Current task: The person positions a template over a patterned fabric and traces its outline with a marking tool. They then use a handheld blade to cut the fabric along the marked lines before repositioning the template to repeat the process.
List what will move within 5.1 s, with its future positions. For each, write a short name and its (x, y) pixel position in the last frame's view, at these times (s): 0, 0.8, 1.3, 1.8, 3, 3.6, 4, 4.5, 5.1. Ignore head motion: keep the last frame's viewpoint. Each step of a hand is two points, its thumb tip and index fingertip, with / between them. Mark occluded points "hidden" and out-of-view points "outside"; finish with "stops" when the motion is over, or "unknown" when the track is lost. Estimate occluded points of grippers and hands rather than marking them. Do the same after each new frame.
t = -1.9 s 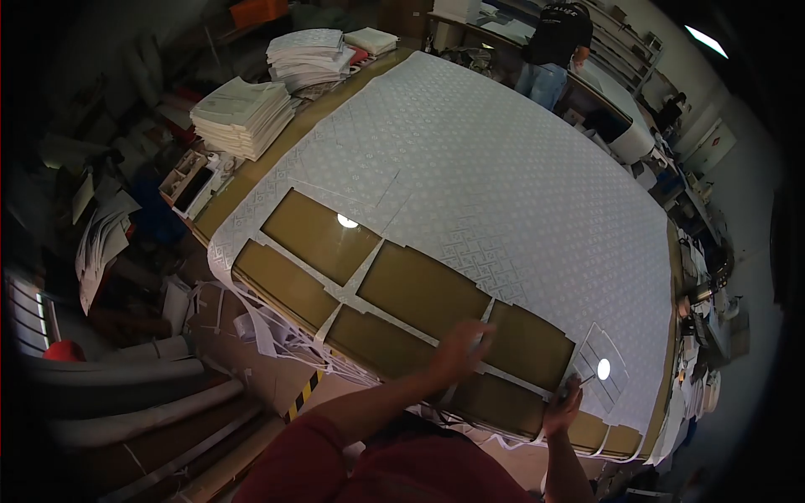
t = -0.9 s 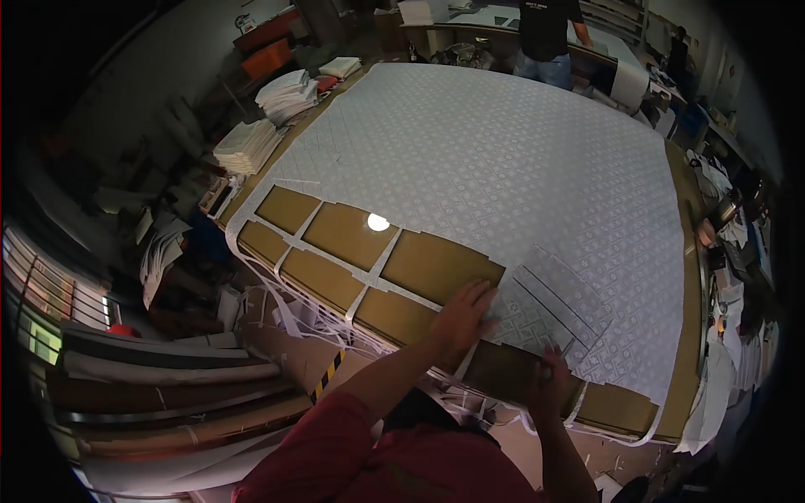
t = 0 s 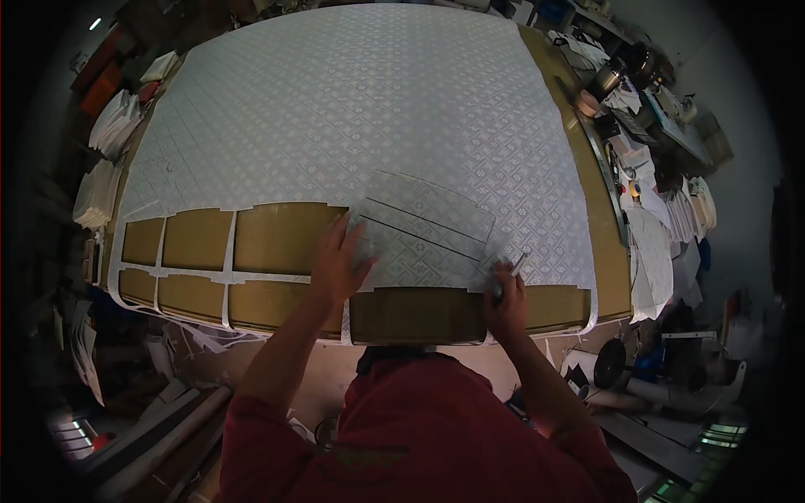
metal craft knife: (513, 270) (502, 259) stops
left hand: (374, 260)/(360, 224) (373, 279)/(362, 249) stops
right hand: (487, 290)/(496, 274) (469, 285)/(483, 264) (472, 281)/(484, 261) (471, 283)/(477, 265) stops

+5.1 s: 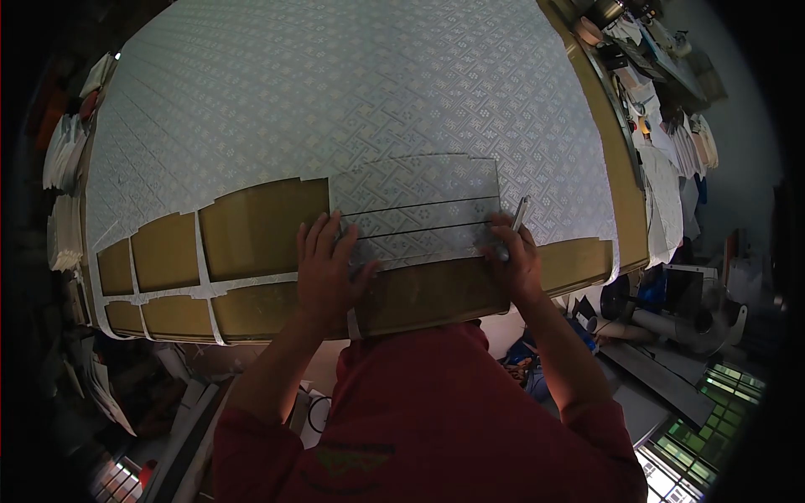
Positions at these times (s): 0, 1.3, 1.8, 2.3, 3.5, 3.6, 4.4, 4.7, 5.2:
clear plastic template with black lines: (416, 210) (419, 211) (419, 209) (425, 208) (432, 208) (432, 208) (431, 206) (430, 211) (437, 210)
metal craft knife: (517, 220) (518, 221) (517, 220) (518, 219) (536, 237) (535, 238) (403, 263) (398, 286) (532, 259)
left hand: (374, 262)/(353, 228) (366, 259)/(354, 230) (385, 240)/(427, 207) (390, 232)/(469, 229) (447, 231)/(473, 231) (448, 232)/(473, 231) (439, 229)/(470, 228) (427, 231)/(476, 230) (409, 230)/(473, 231)
right hand: (485, 248)/(495, 230) (485, 248)/(498, 228) (484, 247)/(498, 230) (483, 251)/(497, 230) (533, 245)/(531, 237) (533, 244)/(530, 237) (409, 270)/(399, 263) (414, 303)/(396, 290) (529, 259)/(531, 250)

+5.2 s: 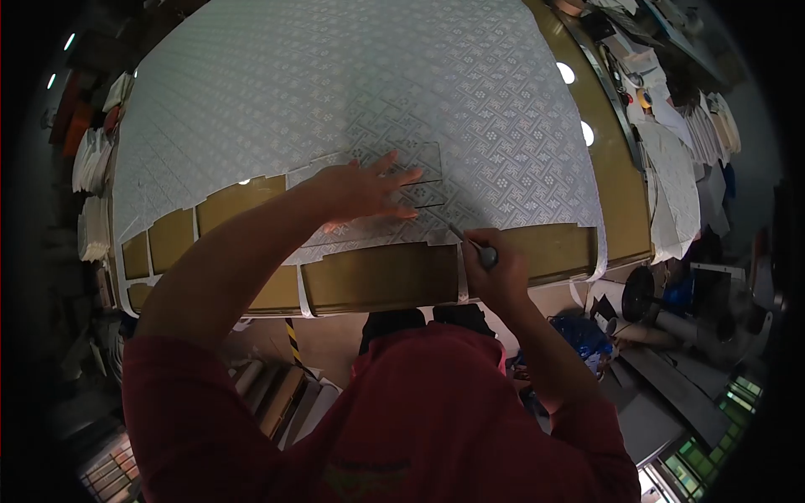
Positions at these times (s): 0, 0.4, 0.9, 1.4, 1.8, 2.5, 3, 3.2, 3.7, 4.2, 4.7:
metal craft knife: (472, 244) (464, 241) (459, 248) (449, 161) (463, 155) (450, 130) (443, 131) (448, 136) (426, 154) (424, 153) (412, 125)
left hand: (345, 216)/(411, 216) (328, 218)/(409, 216) (364, 212)/(409, 217) (340, 213)/(409, 213) (369, 211)/(410, 213) (373, 206)/(413, 211) (376, 210)/(412, 215) (374, 208)/(414, 214) (395, 226)/(418, 194) (394, 218)/(416, 210) (408, 220)/(419, 178)
right hand: (467, 244)/(470, 235) (457, 239)/(465, 233) (449, 246)/(460, 242) (443, 160)/(451, 157) (457, 156)/(463, 149) (444, 140)/(442, 133) (438, 141)/(437, 137) (442, 139)/(443, 132) (421, 150)/(427, 147) (416, 154)/(424, 148) (409, 132)/(403, 126)

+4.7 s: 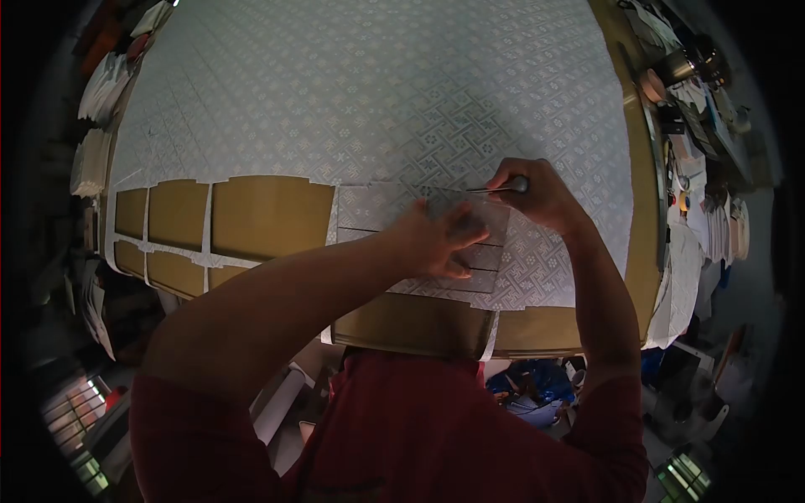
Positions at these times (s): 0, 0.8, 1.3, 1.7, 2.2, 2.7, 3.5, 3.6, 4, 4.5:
clear plastic template with black lines: (421, 236) (406, 232) (400, 238) (404, 238) (406, 238) (403, 235) (404, 240) (400, 240) (406, 240) (427, 251)
metal craft knife: (499, 187) (388, 160) (363, 150) (369, 143) (379, 173) (360, 176) (318, 173) (317, 200) (292, 210) (548, 220)
left hand: (461, 279)/(481, 237) (464, 279)/(484, 238) (467, 276)/(484, 237) (463, 282)/(486, 242) (458, 276)/(487, 245) (465, 281)/(487, 235) (457, 280)/(490, 251) (438, 292)/(478, 265) (431, 276)/(471, 277) (379, 254)/(418, 203)
right hand: (493, 194)/(489, 185) (389, 169)/(382, 161) (375, 158)/(363, 158) (377, 159)/(370, 153) (378, 181)/(376, 172) (352, 184)/(352, 173) (333, 179)/(324, 179) (334, 206)/(324, 207) (299, 226)/(286, 221) (546, 223)/(540, 214)

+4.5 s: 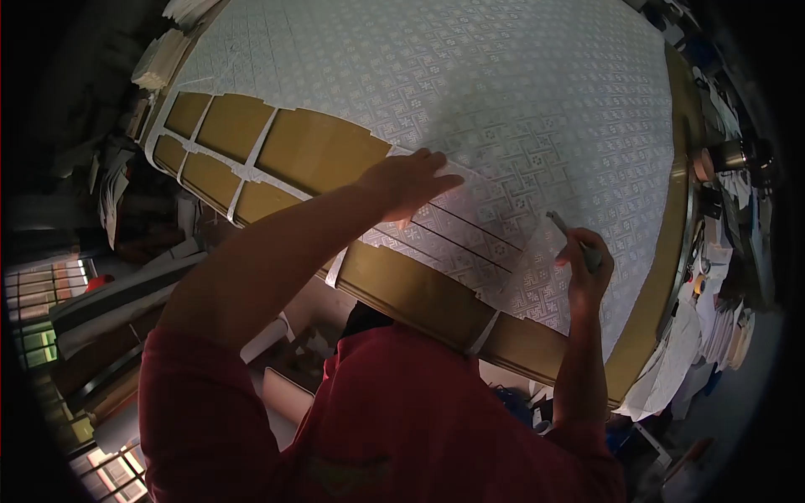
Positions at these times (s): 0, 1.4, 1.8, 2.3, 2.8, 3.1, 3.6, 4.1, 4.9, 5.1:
clear plastic template with black lines: (455, 229) (571, 271) (565, 282) (564, 281) (568, 280) (574, 290) (585, 294) stops
metal craft knife: (572, 239) (603, 325) (555, 310) (547, 302) (551, 303) (555, 311) (624, 336) stops
cut piece of white patterned fabric: (455, 230) (451, 211) (353, 132) (228, 64) stops
left hand: (411, 217)/(462, 183) (408, 209)/(394, 192) (292, 141)/(293, 136) (245, 93)/(227, 78) (428, 280)/(444, 246) (491, 300)/(509, 262) (514, 308)/(532, 277) (527, 312)/(543, 278) stops
right hand: (569, 241)/(567, 232) (585, 322)/(600, 310) (531, 308)/(549, 292) (523, 305)/(542, 288) (515, 302)/(534, 290) (522, 311)/(545, 301) (591, 347)/(614, 338) stops

